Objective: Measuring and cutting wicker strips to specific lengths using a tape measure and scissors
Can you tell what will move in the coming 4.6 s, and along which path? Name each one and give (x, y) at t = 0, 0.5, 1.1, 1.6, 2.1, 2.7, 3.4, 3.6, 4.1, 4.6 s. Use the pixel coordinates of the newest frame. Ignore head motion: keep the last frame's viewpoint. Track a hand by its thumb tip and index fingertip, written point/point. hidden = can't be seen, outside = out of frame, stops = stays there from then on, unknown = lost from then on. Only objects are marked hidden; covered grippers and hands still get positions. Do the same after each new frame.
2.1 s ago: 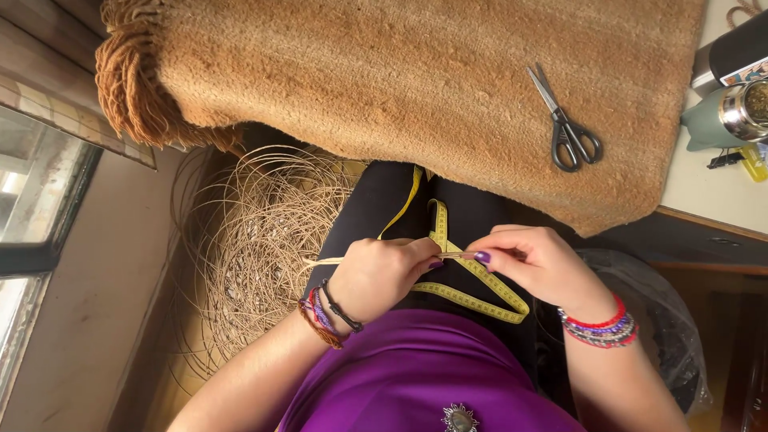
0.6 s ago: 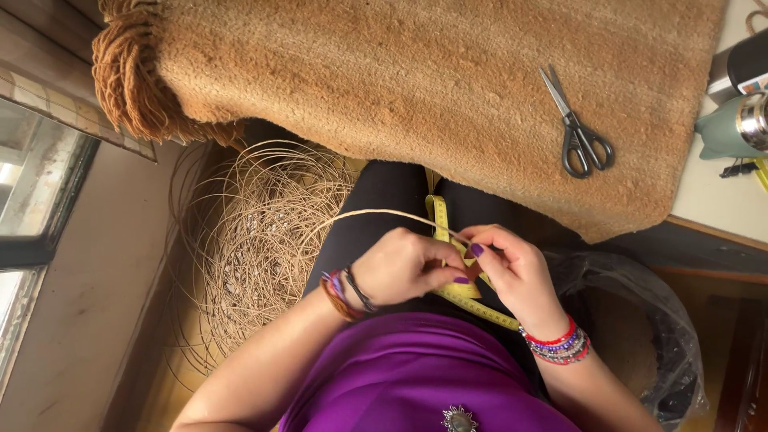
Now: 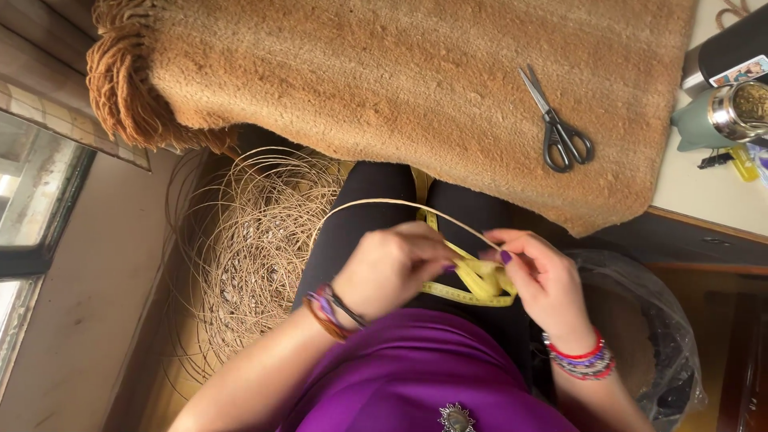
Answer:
yellow tape measure: (474, 275) (436, 218) (437, 239) (454, 256) (445, 253) (471, 265) (459, 258) (458, 257) (451, 240) (445, 229)
long wicker strip: (390, 202) (370, 222) (367, 231) (359, 212) (394, 226) (334, 253) (399, 237) (399, 236) (435, 225) (345, 251)
left hand: (450, 264)/(456, 263) (472, 273)/(464, 265) (460, 267)/(466, 266) (430, 236)/(432, 241) (352, 214)/(347, 242) (442, 252)/(431, 253) (389, 234)/(379, 233) (391, 234)/(381, 232) (386, 230)/(387, 217) (434, 246)/(428, 249)
right hand: (503, 253)/(497, 258) (475, 259)/(467, 253) (473, 261)/(460, 246) (484, 268)/(475, 266) (535, 285)/(523, 284) (520, 274)/(507, 272) (536, 269)/(524, 258) (536, 270)/(525, 260) (515, 250)/(508, 242) (448, 248)/(443, 244)

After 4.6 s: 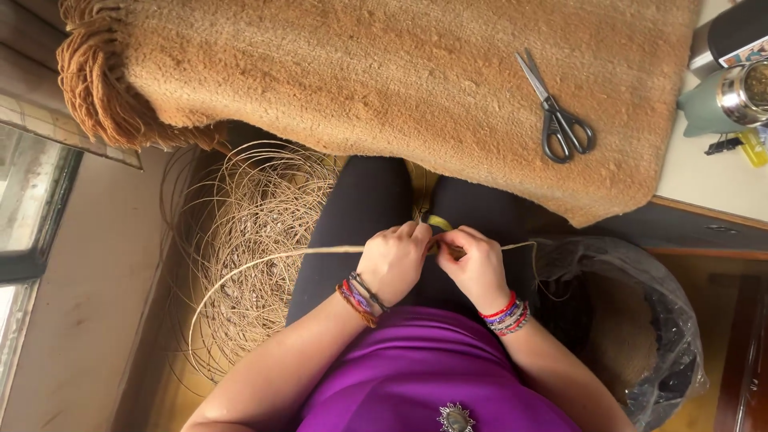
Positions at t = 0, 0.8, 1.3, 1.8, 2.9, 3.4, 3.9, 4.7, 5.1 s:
black-handled scissors: (553, 110) (547, 111) (516, 234) (456, 260) (494, 182) (498, 130) stops
yellow tape measure: (438, 224) (449, 253) stops
long wicker strip: (336, 250) (453, 192) (436, 195) (336, 274) (431, 251) (431, 204) (445, 215) (426, 221) (348, 269)
left hand: (427, 242)/(421, 245) (438, 200)/(444, 198) (426, 204)/(426, 205) (437, 252)/(439, 256) (422, 266)/(414, 288) (422, 227)/(425, 235) (446, 229)/(458, 215) (314, 164)/(257, 126) (455, 288)/(457, 290)
right hand: (442, 244)/(436, 240) (557, 153)/(569, 121) (515, 270)/(509, 245) (442, 313)/(438, 269) (497, 218)/(511, 172) (473, 220)/(459, 226) (440, 252)/(421, 275) (532, 264)/(516, 275) (513, 283)/(501, 290)

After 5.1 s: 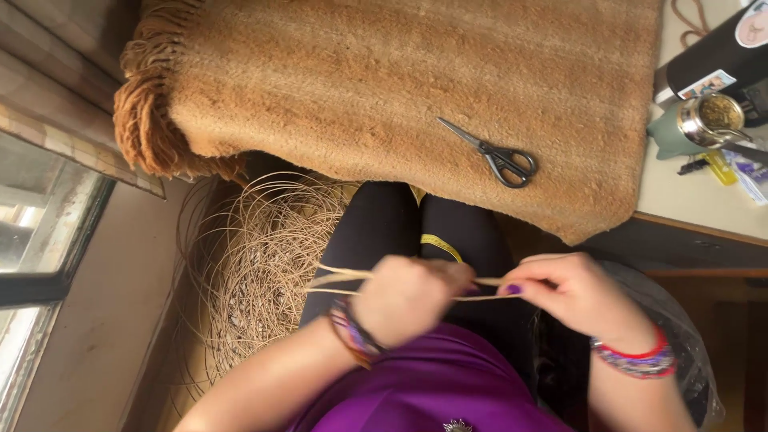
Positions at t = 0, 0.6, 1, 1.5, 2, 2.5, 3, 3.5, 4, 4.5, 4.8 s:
long wicker strip: (360, 276) (377, 284) (466, 222) (478, 241) (464, 246) (372, 266) (369, 264) (462, 254) (441, 236) (434, 240) (371, 269)
left hand: (458, 290)/(460, 292) (511, 306)/(508, 255) (359, 242)/(365, 227) (375, 245)/(381, 238) (412, 255)/(427, 254) (465, 272)/(480, 259) (477, 307)/(482, 227) (442, 274)/(431, 219) (383, 239)/(393, 217) (370, 238)/(379, 233) (477, 286)/(486, 238)
right hand: (511, 286)/(502, 295) (507, 284)/(509, 291) (640, 276)/(619, 286) (624, 266)/(609, 273) (570, 264)/(559, 260) (507, 270)/(502, 272) (496, 272)/(494, 276) (516, 264)/(508, 269) (543, 262)/(534, 265) (546, 265)/(535, 267) (476, 273)/(478, 278)

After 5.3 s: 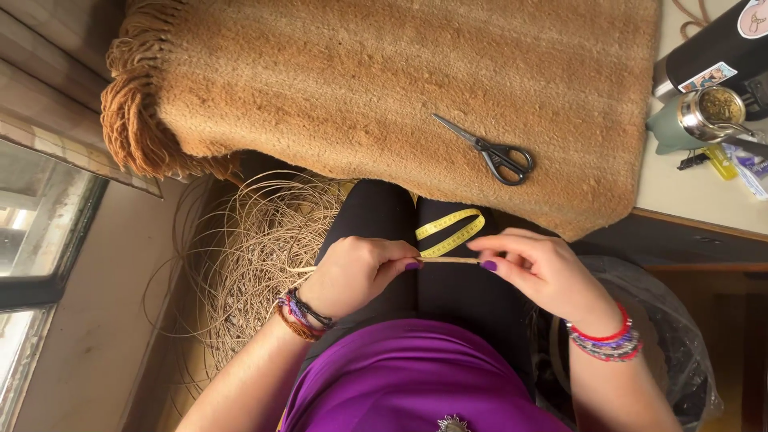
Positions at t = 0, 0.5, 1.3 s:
black-handled scissors: (486, 148) (486, 148) (495, 189)
long wicker strip: (442, 259) (453, 255) (426, 215)
left hand: (413, 259)/(415, 264) (442, 262)/(443, 264) (392, 239)/(405, 257)
right hand: (489, 262)/(473, 253) (472, 250)/(463, 253) (491, 226)/(492, 198)

